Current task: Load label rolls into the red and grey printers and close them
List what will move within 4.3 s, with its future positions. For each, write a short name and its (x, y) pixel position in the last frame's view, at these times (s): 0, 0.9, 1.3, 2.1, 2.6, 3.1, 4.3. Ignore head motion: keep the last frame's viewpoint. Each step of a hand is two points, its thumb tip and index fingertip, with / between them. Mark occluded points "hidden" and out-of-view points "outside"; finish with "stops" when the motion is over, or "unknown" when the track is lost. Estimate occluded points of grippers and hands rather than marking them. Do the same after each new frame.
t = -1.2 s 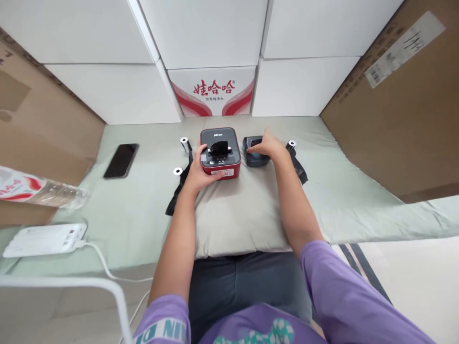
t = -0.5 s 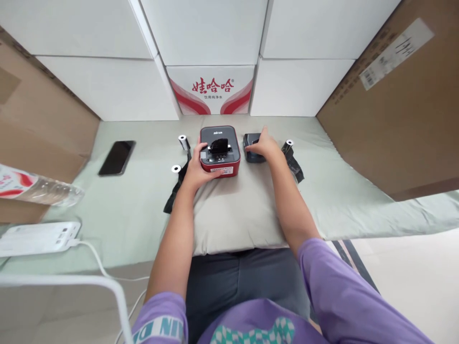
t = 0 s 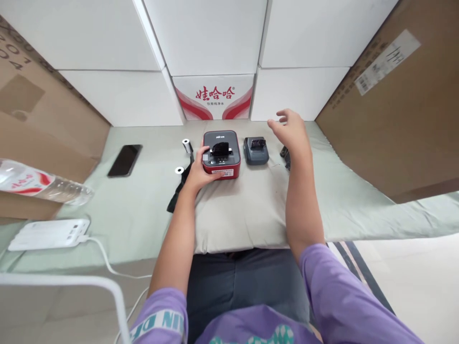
black label roll: hidden hidden (220, 151) (220, 145) (161, 153) (174, 168) (174, 168)
black label roll: (188, 146) (188, 146) (188, 146) (188, 146) (188, 146) (188, 146) (215, 128)
left hand: (225, 175)/(211, 147) (203, 156)/(199, 145) (205, 147)/(209, 145) (211, 150)/(217, 147) (153, 150)/(151, 143) (179, 149)/(181, 136) (218, 133)/(218, 120)
right hand: (270, 123)/(273, 115) (243, 160)/(244, 164) stops

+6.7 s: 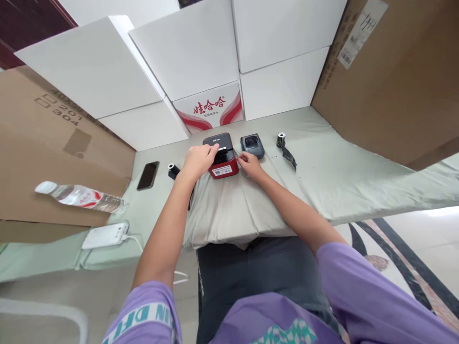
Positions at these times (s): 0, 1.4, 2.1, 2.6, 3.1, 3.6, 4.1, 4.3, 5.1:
small grey printer: (252, 146) (252, 146) (252, 146) (252, 146) (249, 148) (256, 152) (268, 172) stops
left hand: (217, 144)/(216, 156) (209, 142)/(216, 151) (271, 180)/(268, 187) (270, 177)/(268, 185) (267, 176)/(263, 184) (249, 167)/(252, 160) (248, 185)/(256, 181) (249, 185)/(256, 182) (248, 180)/(254, 175)
right hand: (238, 159)/(238, 162) (238, 160)/(238, 162) (288, 128)/(285, 130) (280, 143)/(283, 133) (255, 148)/(250, 142) (249, 163)/(267, 142) (255, 184)/(281, 164) stops

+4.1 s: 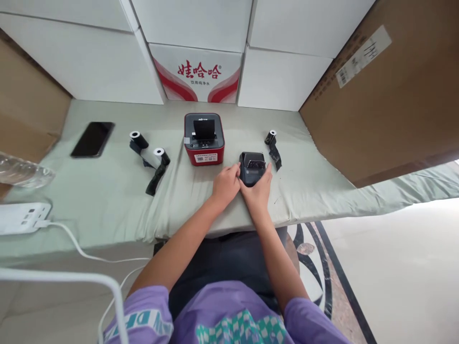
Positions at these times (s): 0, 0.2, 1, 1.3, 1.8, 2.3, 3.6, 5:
small grey printer: (252, 167) (252, 167) (252, 169) (250, 169) (249, 168) (250, 170) (249, 165) (249, 155)
black label roll: hidden hidden hidden hidden (250, 163) (253, 160) (171, 138) (171, 138)
black label roll: (271, 140) (271, 140) (271, 140) (271, 140) (271, 140) (271, 140) (271, 140) (249, 156)
left hand: (231, 177)/(239, 174) (232, 177)/(239, 175) (232, 171)/(241, 167) (233, 171)/(238, 160) (236, 164)/(243, 149) (251, 161)/(254, 159) (167, 124)/(158, 110) (240, 165)/(238, 155)
right hand: (239, 177)/(268, 162) (239, 178)/(266, 163) (238, 180)/(267, 163) (239, 181)/(267, 164) (237, 182)/(266, 164) (238, 182)/(265, 164) (239, 181)/(264, 164) (253, 160)/(253, 149)

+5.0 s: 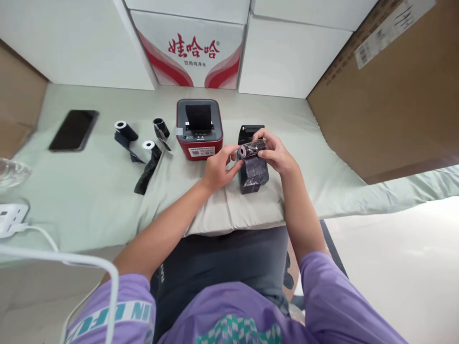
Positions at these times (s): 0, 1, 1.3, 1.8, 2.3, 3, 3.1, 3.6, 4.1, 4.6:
black label roll: (252, 150) (252, 166) (250, 165) (250, 165) (252, 167) (250, 164) (249, 165) (250, 168) (247, 166) (244, 153)
left hand: (241, 161)/(238, 149) (251, 175)/(251, 153) (250, 174)/(250, 156) (251, 173)/(251, 152) (251, 176)/(253, 154) (260, 177)/(253, 150) (260, 178)/(253, 152) (262, 183)/(254, 159) (259, 183)/(248, 156) (239, 153)/(235, 157)
right hand: (256, 155)/(256, 142) (255, 170)/(243, 163) (253, 170)/(247, 166) (253, 167)/(248, 165) (255, 166)/(247, 162) (252, 164)/(244, 161) (252, 165)/(244, 162) (252, 160)/(246, 164) (261, 144)/(246, 155) (248, 153)/(246, 133)

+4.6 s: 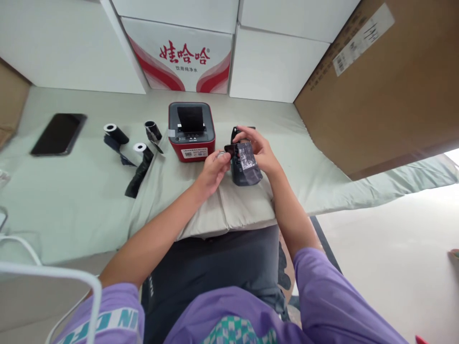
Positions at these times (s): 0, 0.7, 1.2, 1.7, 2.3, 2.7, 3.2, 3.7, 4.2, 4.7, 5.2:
black label roll: (237, 153) (235, 154) (248, 149) (251, 154) (248, 156) (251, 150) (251, 148) (252, 149) (254, 149) (249, 153) (250, 158)
left hand: (232, 152)/(228, 157) (226, 143)/(225, 163) (239, 160)/(237, 155) (247, 164)/(255, 155) (244, 167)/(254, 154) (246, 159)/(245, 156) (245, 157)/(244, 153) (240, 150)/(242, 150) (242, 149)/(245, 146) (238, 151)/(245, 153) (243, 160)/(245, 155)
right hand: (240, 152)/(238, 134) (255, 128)/(252, 140) (273, 132)/(264, 134) (281, 124)/(271, 133) (280, 123)/(274, 134) (276, 122)/(272, 135) (264, 137)/(259, 140) (271, 139)/(268, 150) (273, 139)/(277, 151) (283, 199)/(273, 203) (283, 190)/(279, 196)

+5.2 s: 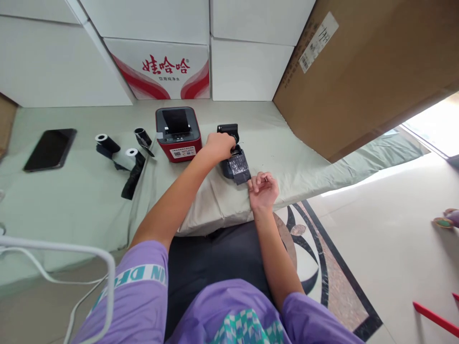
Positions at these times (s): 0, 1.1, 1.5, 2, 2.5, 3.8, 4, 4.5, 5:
small grey printer: (232, 159) (232, 159) (233, 160) (234, 160) (233, 160) (229, 133) (230, 128) stops
black label roll: (236, 152) (239, 169) (239, 169) (239, 169) (237, 168) hidden hidden hidden hidden
left hand: (230, 154)/(232, 150) (234, 130)/(231, 133) (228, 153)/(229, 144) (226, 157)/(226, 149) (223, 153)/(224, 144) (183, 146)/(187, 138) (150, 145)/(153, 131) (156, 140)/(164, 132) (157, 137)/(164, 135)
right hand: (267, 175)/(264, 181) (272, 177)/(268, 182) (256, 164)/(255, 168) (240, 152)/(237, 143) (243, 150)/(244, 149) (223, 142)/(248, 117) (222, 136)/(247, 117) (215, 136)/(237, 108) (217, 139)/(234, 116)

